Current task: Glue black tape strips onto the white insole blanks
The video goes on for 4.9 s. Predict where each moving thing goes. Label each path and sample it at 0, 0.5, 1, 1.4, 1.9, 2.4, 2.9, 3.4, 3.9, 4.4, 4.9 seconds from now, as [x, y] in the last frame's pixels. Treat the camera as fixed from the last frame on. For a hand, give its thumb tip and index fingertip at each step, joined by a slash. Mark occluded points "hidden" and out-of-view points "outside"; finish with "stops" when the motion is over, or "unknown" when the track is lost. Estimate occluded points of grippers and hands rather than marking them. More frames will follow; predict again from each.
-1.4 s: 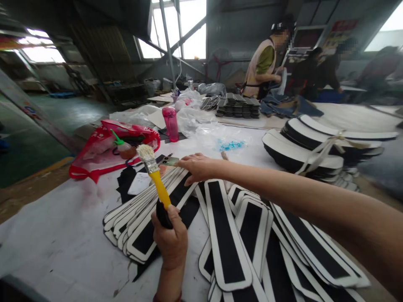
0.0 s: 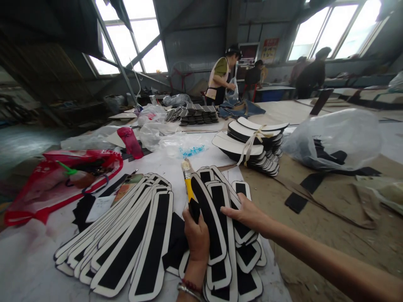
yellow-handled glue brush: [189, 185] [182, 189] [175, 192] [175, 194] [182, 192] [198, 209] [190, 210] [181, 203] [241, 194] [186, 206] [190, 203]
bunch of black tape strips: [194, 210] [187, 214] [179, 216] [178, 216] [185, 215] [209, 243] [200, 238] [184, 227] [222, 252] [206, 253] [208, 246]
stack of black-taped insole blanks: [224, 214] [217, 219] [264, 206] [266, 245] [262, 253] [267, 273] [260, 288] [289, 240] [309, 238] [326, 250] [288, 250]
left hand: [199, 211]/[195, 206] [191, 211]/[191, 206] [185, 211]/[188, 208] [185, 210]/[187, 209] [191, 211]/[192, 212] [213, 240]/[206, 234] [205, 233]/[202, 229] [194, 220]/[197, 214] [244, 208]/[247, 214] [189, 220]/[192, 221] [195, 225]/[195, 223]
right hand: [223, 208]/[231, 199] [218, 206]/[222, 196] [251, 180]/[245, 169] [248, 226]/[242, 200] [242, 219]/[238, 203] [240, 229]/[239, 219] [241, 266]/[234, 237] [292, 240]/[272, 226] [276, 255]/[262, 228] [273, 225]/[266, 205] [258, 206]/[258, 213]

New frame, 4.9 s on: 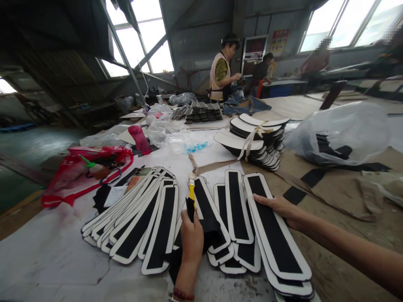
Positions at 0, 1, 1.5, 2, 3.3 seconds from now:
yellow-handled glue brush: [191, 191] [188, 199] [186, 203] [181, 206] [177, 206]
bunch of black tape strips: [207, 228] [191, 225] [183, 223] [179, 229] [196, 235]
stack of black-taped insole blanks: [276, 231] [227, 218] [218, 225] [224, 220] [233, 218]
right hand: [253, 196]/[254, 202] [214, 190]/[227, 189] [201, 199]/[214, 188] [202, 193]/[212, 187] [216, 193]/[228, 183]

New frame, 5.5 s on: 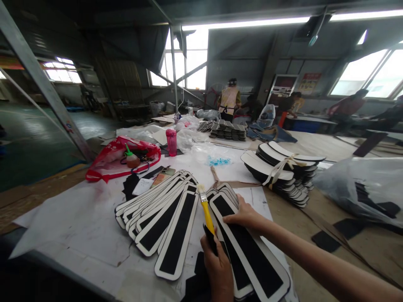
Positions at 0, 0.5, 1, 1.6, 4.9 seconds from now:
yellow-handled glue brush: [207, 214] [203, 216] [201, 218] [180, 236] hidden
bunch of black tape strips: [210, 241] [206, 243] [203, 248] [179, 281] hidden
stack of black-taped insole blanks: [246, 245] [239, 242] [245, 243] [252, 237] [194, 197]
left hand: [215, 236]/[214, 232] [210, 239]/[212, 237] [208, 240]/[211, 237] [183, 267]/[189, 271] unknown
right hand: [224, 217]/[237, 193] [222, 219]/[231, 210] [228, 215]/[232, 208] [236, 231]/[234, 201] [319, 172]/[317, 166]

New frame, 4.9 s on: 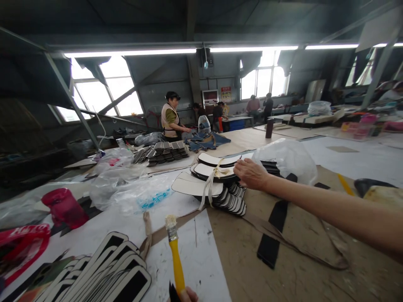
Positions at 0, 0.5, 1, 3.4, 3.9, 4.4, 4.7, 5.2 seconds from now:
small stack of white insole blanks: [233, 170] [241, 217] outside outside stops

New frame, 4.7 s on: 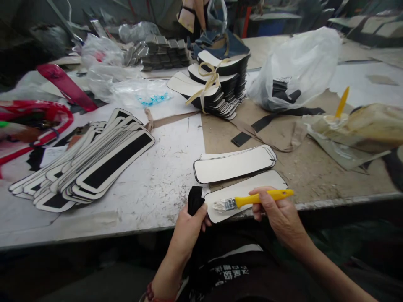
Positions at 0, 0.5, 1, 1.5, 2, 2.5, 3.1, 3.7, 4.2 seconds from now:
yellow-handled glue brush: [253, 200] [292, 189] [293, 200] [254, 199] [238, 198] [269, 218] [228, 195] [213, 195] [280, 181]
bunch of black tape strips: [195, 200] [193, 202] [194, 202] [176, 205] [195, 224] [224, 250] [189, 202] [193, 198] [194, 199]
white insole blank: [246, 195] [239, 197] [240, 196] [233, 201] [233, 201] [233, 201] [241, 195] [245, 191] [242, 195]
black tape strip: hidden hidden hidden hidden [212, 210] [245, 212] [226, 207] [222, 206] [241, 197]
left hand: [208, 203]/[206, 213] [207, 203]/[204, 216] [209, 202]/[205, 217] [187, 203]/[195, 207] [209, 223]/[220, 241] [240, 250]/[239, 263] [205, 204]/[199, 217] [207, 202]/[203, 214] [208, 200]/[201, 223]
right hand: [261, 191]/[250, 194] [293, 187]/[288, 185] [286, 204]/[280, 194] [250, 188]/[238, 198] [221, 200]/[225, 210] [255, 195]/[258, 196] [219, 202]/[230, 205] [211, 200]/[217, 199] [272, 182]/[277, 186]

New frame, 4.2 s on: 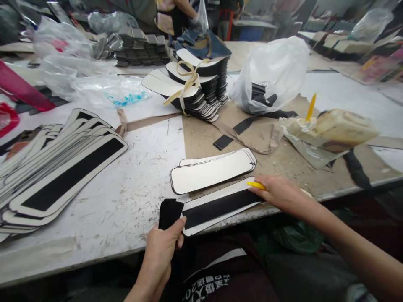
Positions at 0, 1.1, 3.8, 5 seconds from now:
yellow-handled glue brush: [259, 186] [276, 181] [290, 162] [256, 156]
bunch of black tape strips: [170, 214] [176, 212] [88, 219] [165, 188]
white insole blank: [222, 206] [224, 203] [140, 169] [140, 169]
black tape strip: [222, 206] [222, 205] [140, 169] [140, 169]
left hand: [186, 214]/[178, 242] [191, 211]/[186, 236] [127, 203]/[122, 222] [181, 189]/[177, 200]
right hand: [252, 187]/[257, 190] [253, 179]/[263, 179] [302, 129]/[281, 147] [251, 152]/[252, 156]

